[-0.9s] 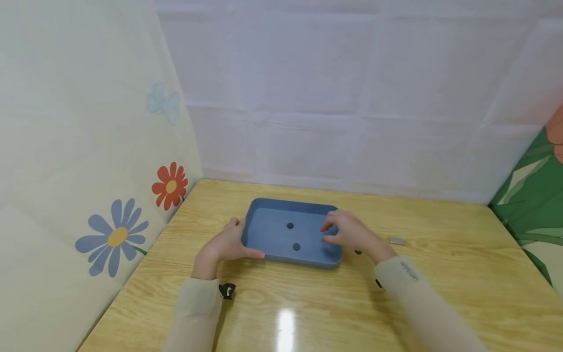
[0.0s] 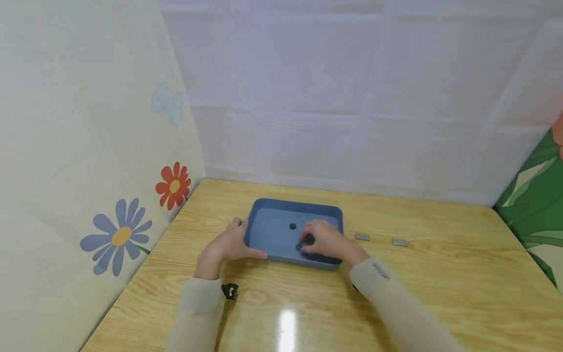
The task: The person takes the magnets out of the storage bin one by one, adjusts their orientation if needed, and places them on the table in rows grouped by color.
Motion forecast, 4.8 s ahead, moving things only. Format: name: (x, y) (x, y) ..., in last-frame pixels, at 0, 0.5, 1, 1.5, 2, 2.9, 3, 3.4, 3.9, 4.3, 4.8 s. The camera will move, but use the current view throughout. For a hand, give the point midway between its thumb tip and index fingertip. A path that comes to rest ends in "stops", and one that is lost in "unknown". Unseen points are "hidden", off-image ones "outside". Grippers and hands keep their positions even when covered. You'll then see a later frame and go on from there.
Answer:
small black round magnet: (299, 247) (299, 247) (303, 241) (312, 233) (325, 234) (380, 238) (383, 240) (383, 247) (383, 253) stops
right hand: (290, 247) (288, 250) (291, 243) (301, 237) (314, 238) (369, 240) (372, 241) (372, 249) (372, 253) (373, 248) (361, 237)

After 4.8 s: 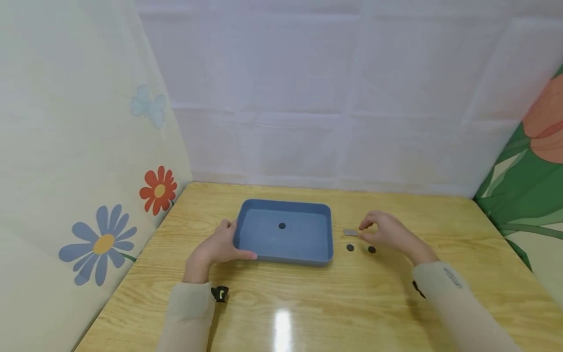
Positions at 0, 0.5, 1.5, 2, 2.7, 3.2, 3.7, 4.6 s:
small black round magnet: (282, 226) (282, 226) (282, 226) (282, 226) (283, 227) (286, 225) (292, 222) (321, 220)
right hand: (350, 233) (316, 225) (274, 225) (270, 230) (271, 231) (274, 230) (281, 227) (309, 226)

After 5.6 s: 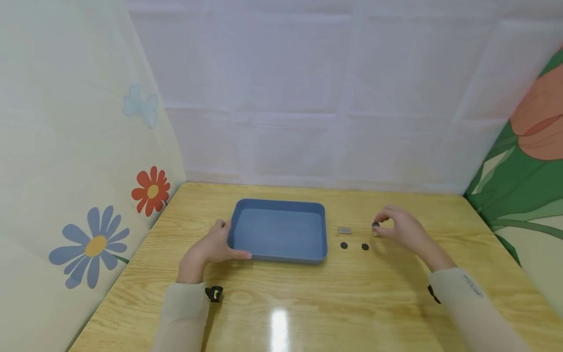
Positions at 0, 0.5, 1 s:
small black round magnet: (376, 225) (389, 235) (388, 246)
right hand: (364, 227) (378, 238) (377, 250)

